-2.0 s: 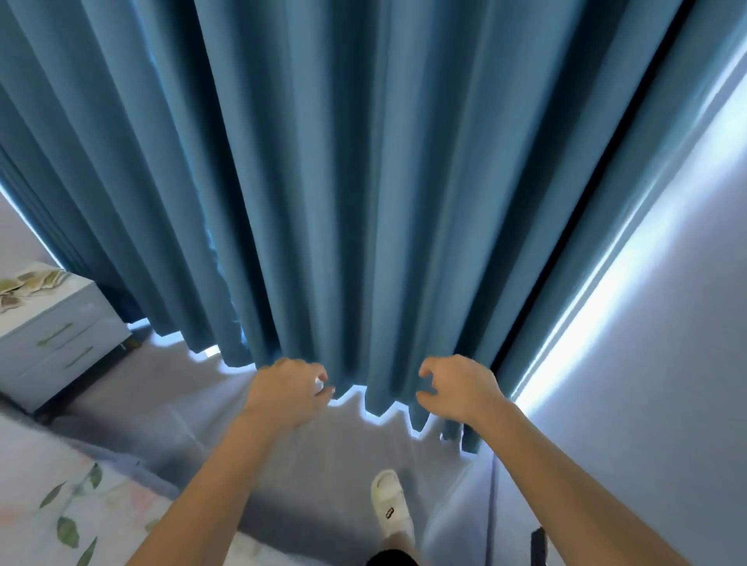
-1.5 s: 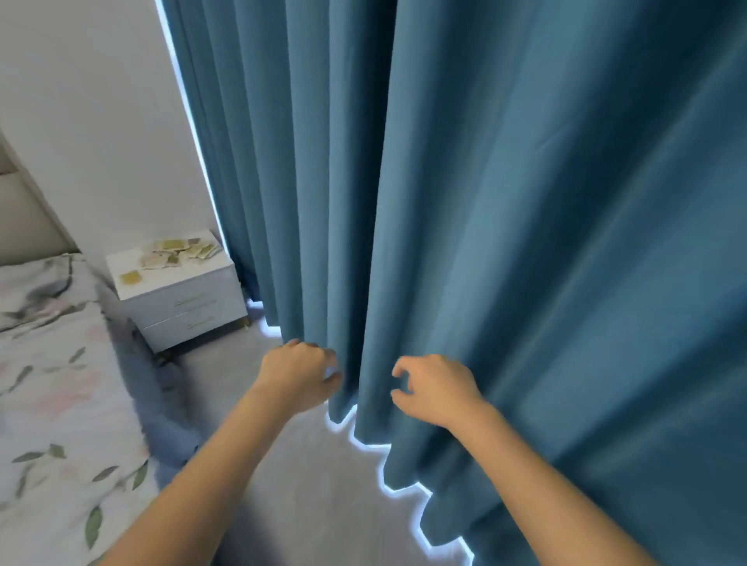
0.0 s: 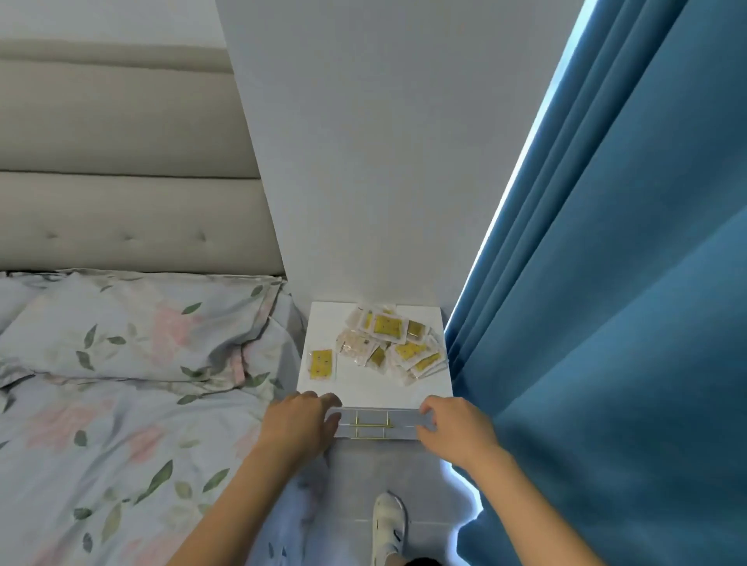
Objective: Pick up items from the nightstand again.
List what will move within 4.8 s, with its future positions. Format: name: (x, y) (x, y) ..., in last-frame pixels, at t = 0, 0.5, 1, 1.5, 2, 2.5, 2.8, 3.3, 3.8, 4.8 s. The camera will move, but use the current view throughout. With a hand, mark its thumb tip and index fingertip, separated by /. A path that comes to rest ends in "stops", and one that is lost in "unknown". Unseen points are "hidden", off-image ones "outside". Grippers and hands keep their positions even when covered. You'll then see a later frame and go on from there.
white warmer packet with printed label: (354, 345) (354, 345) (354, 345) (346, 344) (327, 347) (327, 352) (327, 355) (330, 355) (318, 352) hidden
pair of yellow patterned warmer packets: (384, 326) (384, 326) (384, 326) (384, 326) (384, 326) (380, 326) (380, 320) (373, 335) (372, 332) outside
left hand: (342, 408)/(343, 393) (328, 334)/(330, 332) (319, 349)/(306, 341) (315, 355)/(301, 356) (322, 326)/(331, 330) (326, 336)/(331, 336) (326, 338)/(331, 339) (329, 337)/(333, 339) (319, 336)/(324, 337) unknown
right hand: (419, 421)/(418, 405) (372, 335)/(374, 329) (347, 337)/(352, 323) (342, 339)/(347, 330) (326, 333)/(327, 337) (378, 336)/(385, 313) (375, 329)/(383, 321) (371, 323)/(368, 325) (364, 328)/(365, 313) outside

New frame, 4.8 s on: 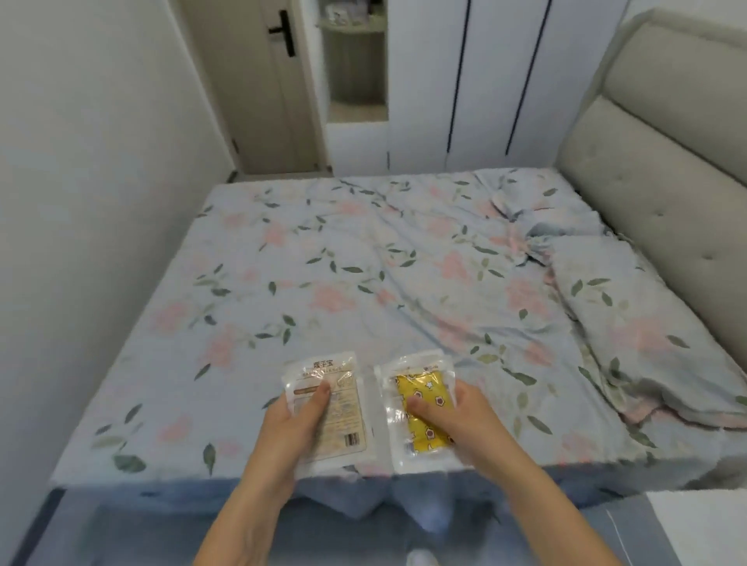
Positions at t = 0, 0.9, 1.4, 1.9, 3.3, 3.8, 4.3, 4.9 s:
white warmer packet with printed label: (328, 412) outside outside outside outside (18, 103) (81, 69) (157, 34)
pair of yellow patterned warmer packets: (424, 411) outside outside outside outside (43, 76) (105, 53) (179, 28)
left hand: (329, 384)/(335, 387) outside outside outside outside (15, 90)/(22, 93) (77, 58)/(83, 61) (157, 24)/(161, 28)
right hand: (406, 399)/(410, 394) outside outside outside outside (40, 74)/(44, 74) (103, 51)/(105, 51) (178, 26)/(180, 26)

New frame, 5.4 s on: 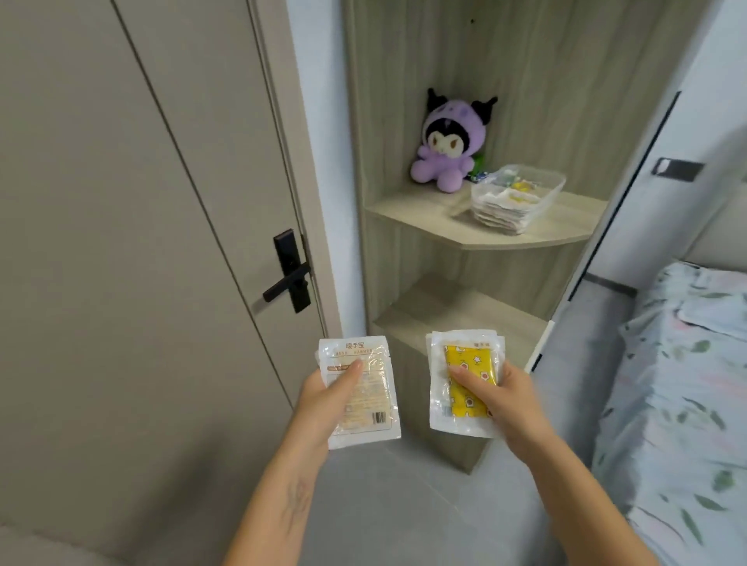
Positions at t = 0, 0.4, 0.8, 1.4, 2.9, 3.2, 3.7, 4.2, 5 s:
white warmer packet with printed label: (360, 391) (478, 232) (504, 152) (496, 139) (555, 128) (561, 147) (541, 168) stops
pair of yellow patterned warmer packets: (468, 382) (543, 269) (568, 180) (518, 187) hidden (523, 185) hidden hidden hidden
left hand: (362, 361)/(369, 364) (476, 243)/(482, 247) (500, 168)/(502, 172) (474, 157)/(473, 163) (522, 149)/(525, 150) (499, 163)/(488, 161) (487, 183)/(485, 193) (487, 181)/(478, 183) (482, 182)/(481, 188)
right hand: (451, 369)/(455, 370) (530, 253)/(536, 258) (555, 172)/(559, 173) (507, 178)/(515, 188) (527, 147)/(518, 159) (534, 166)/(538, 173) (518, 185)/(525, 192) (531, 163)/(526, 168) (523, 170)/(522, 183)

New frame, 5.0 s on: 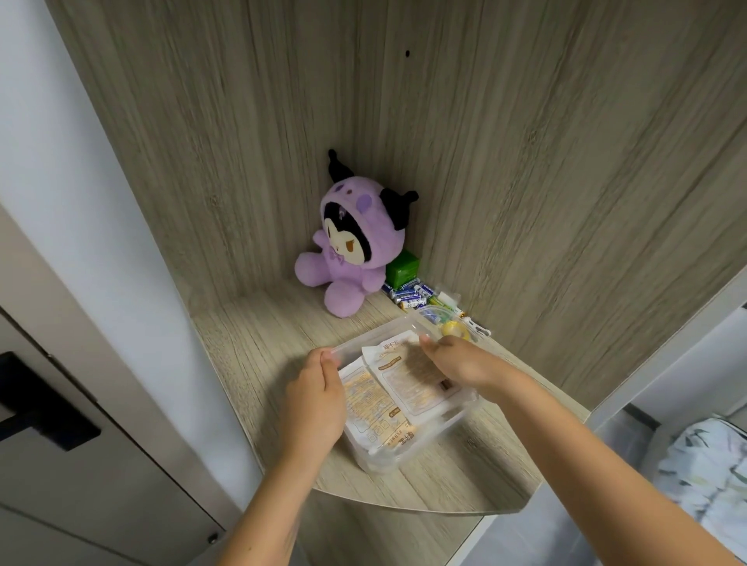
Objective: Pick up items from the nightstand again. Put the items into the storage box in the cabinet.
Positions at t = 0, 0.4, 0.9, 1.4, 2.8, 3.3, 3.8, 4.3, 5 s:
left hand: (321, 351)/(334, 349) (318, 351)/(324, 345) (439, 432)/(429, 433) unknown
right hand: (419, 330)/(429, 337) (456, 325)/(454, 350) (556, 522)/(565, 541) unknown

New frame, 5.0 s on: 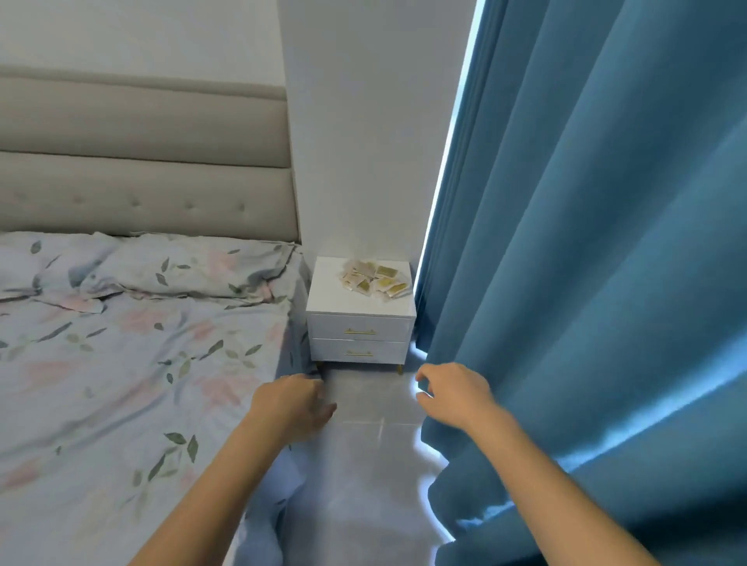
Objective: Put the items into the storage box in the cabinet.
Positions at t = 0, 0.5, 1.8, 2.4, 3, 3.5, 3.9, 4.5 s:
white warmer packet with printed label: hidden (353, 268) (353, 268) (354, 264) (334, 266) (333, 273) (335, 271) (346, 273)
yellow patterned warmer packet: hidden (365, 268) (365, 268) (365, 268) (365, 268) (360, 268) (365, 254) (381, 274)
left hand: (337, 399)/(320, 396) (324, 260)/(317, 262) (340, 264)/(339, 268) (341, 259)/(342, 263) (334, 255)/(338, 260) (335, 262)/(336, 264) (337, 261)/(338, 263) (347, 262)/(348, 265)
right hand: (422, 384)/(415, 372) (377, 260)/(377, 256) (360, 270)/(365, 262) (349, 256)/(362, 258) (344, 254)/(341, 259) (356, 268)/(361, 258) (359, 249)/(362, 249) (376, 272)/(379, 264)

